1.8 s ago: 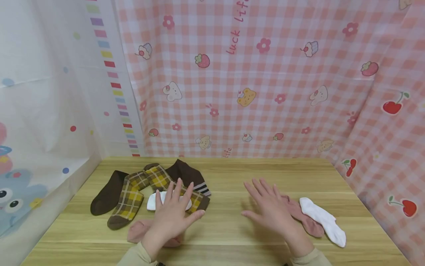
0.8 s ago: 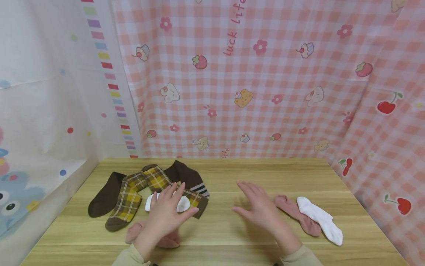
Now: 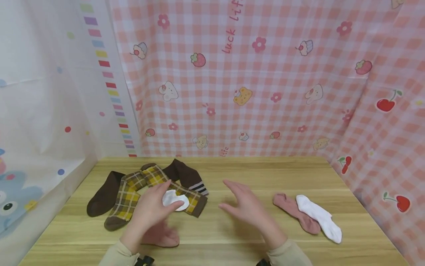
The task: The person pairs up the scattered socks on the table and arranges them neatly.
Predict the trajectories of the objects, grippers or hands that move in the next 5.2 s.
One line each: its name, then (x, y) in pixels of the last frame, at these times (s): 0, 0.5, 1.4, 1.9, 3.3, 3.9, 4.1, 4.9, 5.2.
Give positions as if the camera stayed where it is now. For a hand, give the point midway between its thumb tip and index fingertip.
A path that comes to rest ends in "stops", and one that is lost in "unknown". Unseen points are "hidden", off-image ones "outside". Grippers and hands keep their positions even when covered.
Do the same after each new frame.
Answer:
white ankle sock: (169, 199) (169, 199) (169, 199) (169, 199) (166, 201) (166, 200) (167, 197) (175, 187) (178, 183)
left hand: (178, 188) (167, 183) (158, 181) (154, 184) (154, 193) (152, 192) (152, 189) (158, 179) (161, 176)
right hand: (220, 189) (211, 187) (196, 186) (190, 189) (183, 194) (186, 196) (187, 193) (195, 183) (199, 179)

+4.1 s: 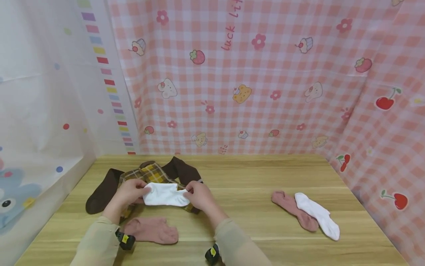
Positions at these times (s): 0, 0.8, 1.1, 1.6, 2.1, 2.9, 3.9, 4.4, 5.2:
white ankle sock: (166, 195) (174, 184) (177, 181) (187, 176) (197, 174) (218, 179) (225, 189) (226, 190) (229, 192)
left hand: (151, 187) (157, 177) (160, 174) (167, 169) (177, 167) (198, 174) (206, 183) stops
right hand: (186, 191) (194, 181) (198, 177) (207, 172) (218, 169) (236, 173) (240, 185) stops

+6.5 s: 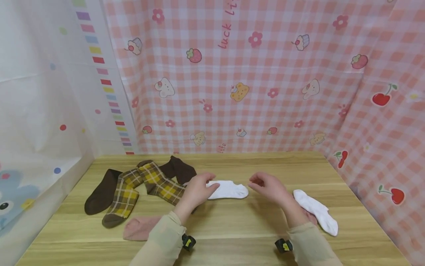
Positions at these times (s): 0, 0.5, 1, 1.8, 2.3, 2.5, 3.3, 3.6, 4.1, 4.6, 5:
white ankle sock: (317, 211) (317, 211) (317, 211) (317, 211) (317, 211) (317, 211) (299, 198) (301, 198) (306, 201) (278, 200) (286, 213)
left hand: (216, 178) (223, 181) (232, 184) (243, 189) (247, 193) (248, 193) (252, 196) (254, 197) (258, 197) stops
right hand: (247, 180) (254, 182) (260, 183) (282, 187) (291, 194) (293, 197) (297, 202) (300, 198) (296, 190) (277, 198) (279, 201)

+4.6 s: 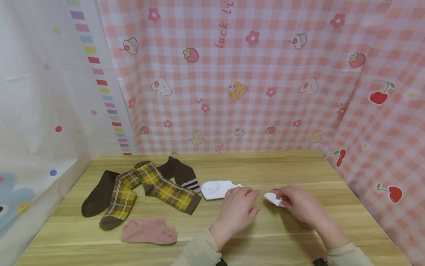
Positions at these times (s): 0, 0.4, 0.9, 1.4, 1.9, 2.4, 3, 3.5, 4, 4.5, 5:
white ankle sock: (276, 200) (285, 213) (289, 212) (289, 212) (289, 212) (289, 214) (290, 215) (289, 212) (285, 210) (282, 209) (279, 204)
left hand: (256, 197) (257, 196) (262, 194) (263, 195) (263, 200) (265, 205) (266, 204) (265, 206) (265, 205) (264, 201) (259, 195)
right hand: (276, 197) (278, 200) (287, 198) (292, 200) (293, 209) (293, 211) (296, 213) (294, 208) (292, 207) (290, 205) (288, 201)

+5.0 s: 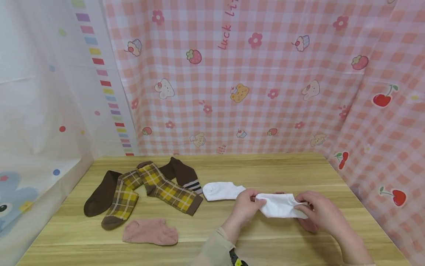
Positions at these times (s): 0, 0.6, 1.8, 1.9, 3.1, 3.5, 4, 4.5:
white ankle sock: (281, 206) (279, 202) (257, 189) (255, 189) (236, 184) (232, 184) (228, 186) (228, 189)
left hand: (260, 197) (259, 194) (237, 181) (235, 180) (218, 177) (213, 177) (209, 180) (207, 183)
right hand: (290, 203) (288, 196) (269, 185) (268, 184) (250, 178) (245, 179) (240, 181) (238, 182)

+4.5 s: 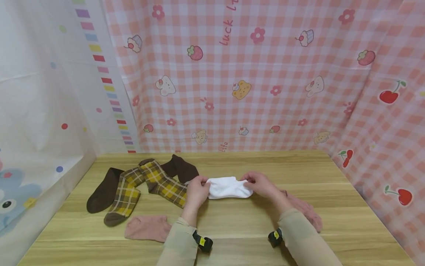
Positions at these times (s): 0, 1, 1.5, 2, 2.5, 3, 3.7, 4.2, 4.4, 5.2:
white ankle sock: (228, 197) (228, 197) (228, 197) (227, 192) (227, 188) (225, 177) (224, 171) (224, 168) stops
white ankle sock: (229, 187) (229, 187) (228, 186) (226, 188) (226, 184) (225, 173) (224, 167) (223, 165) stops
left hand: (209, 181) (216, 180) (222, 191) (223, 199) (223, 196) (223, 184) (222, 179) (221, 177) (221, 176) (226, 174)
right hand: (240, 180) (238, 184) (233, 192) (233, 200) (232, 196) (230, 183) (230, 177) (229, 175) (228, 174) (232, 169)

